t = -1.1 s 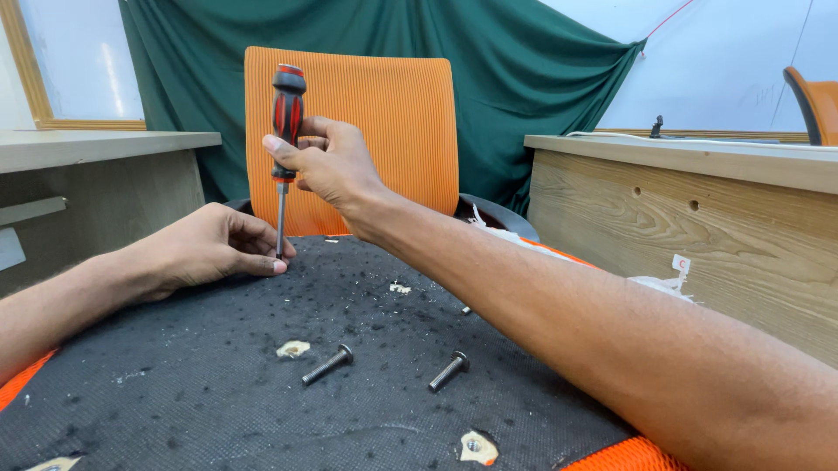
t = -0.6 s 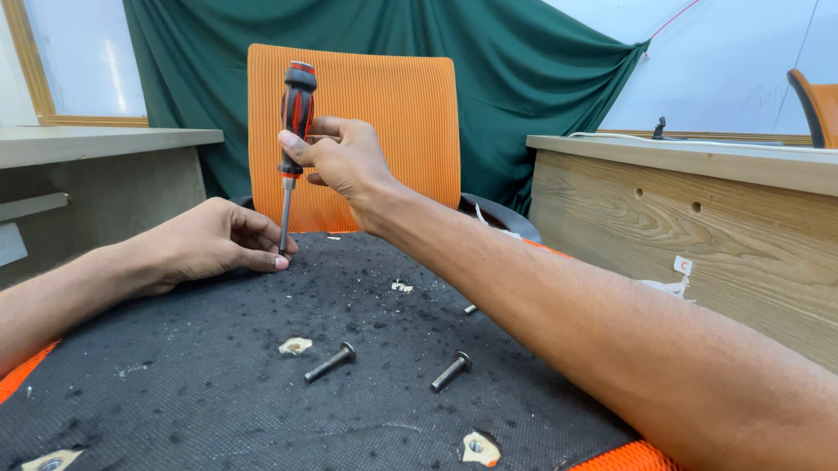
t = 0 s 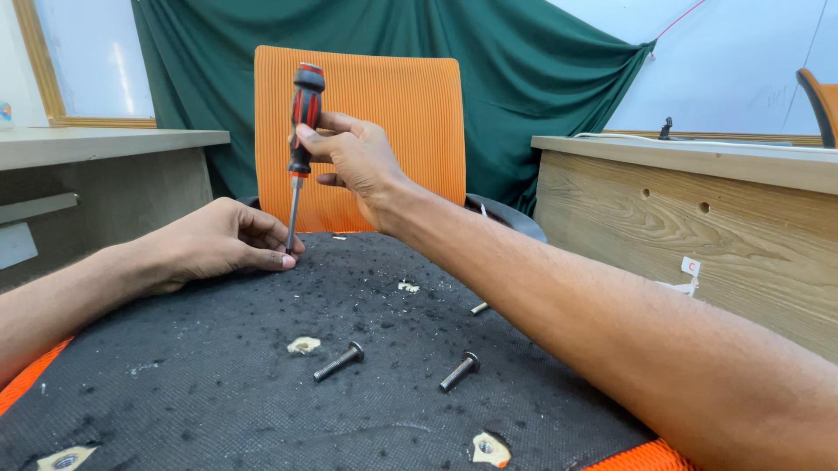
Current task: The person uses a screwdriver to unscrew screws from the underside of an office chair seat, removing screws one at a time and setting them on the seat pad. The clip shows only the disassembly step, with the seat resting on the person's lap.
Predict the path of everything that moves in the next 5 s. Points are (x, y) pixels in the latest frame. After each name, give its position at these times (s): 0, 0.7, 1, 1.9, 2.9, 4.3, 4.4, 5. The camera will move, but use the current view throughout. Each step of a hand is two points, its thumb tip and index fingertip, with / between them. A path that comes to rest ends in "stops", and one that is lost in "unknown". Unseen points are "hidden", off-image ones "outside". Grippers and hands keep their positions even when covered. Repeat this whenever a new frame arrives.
red and black screwdriver: (302, 144) (308, 147) (307, 148) (306, 149) (301, 148) (282, 149) stops
left hand: (293, 264)/(298, 259) (292, 264)/(297, 258) (292, 265)/(296, 259) (289, 267)/(294, 260) (288, 267)/(295, 261) (271, 273)/(259, 275) (274, 273)/(261, 275) (285, 273)/(268, 281)
right hand: (297, 127)/(292, 132) (296, 135)/(302, 126) (293, 143)/(302, 132) (294, 131)/(300, 132) (289, 143)/(299, 136) (257, 129)/(274, 137) (255, 131)/(273, 139) (269, 142)/(272, 143)

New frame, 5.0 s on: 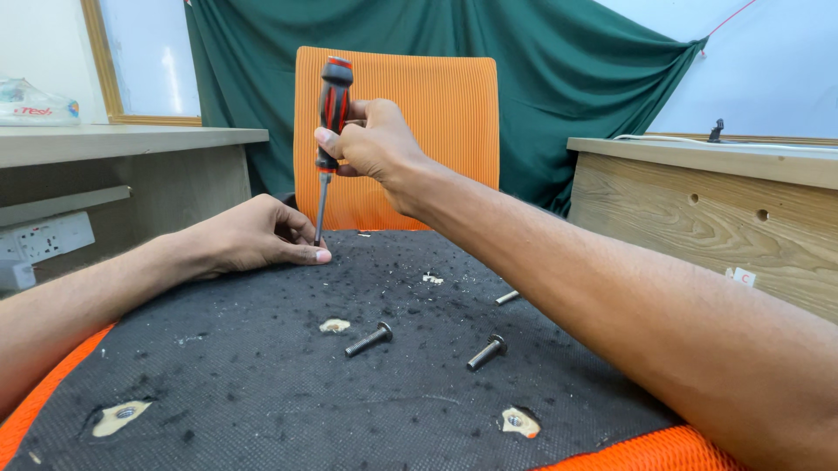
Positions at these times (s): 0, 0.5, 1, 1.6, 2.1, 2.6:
right hand: (318, 132)/(321, 133) (321, 126)/(327, 132) (342, 129)/(337, 129) (327, 119)/(335, 123) (321, 119)/(335, 107) (321, 118)/(331, 105)

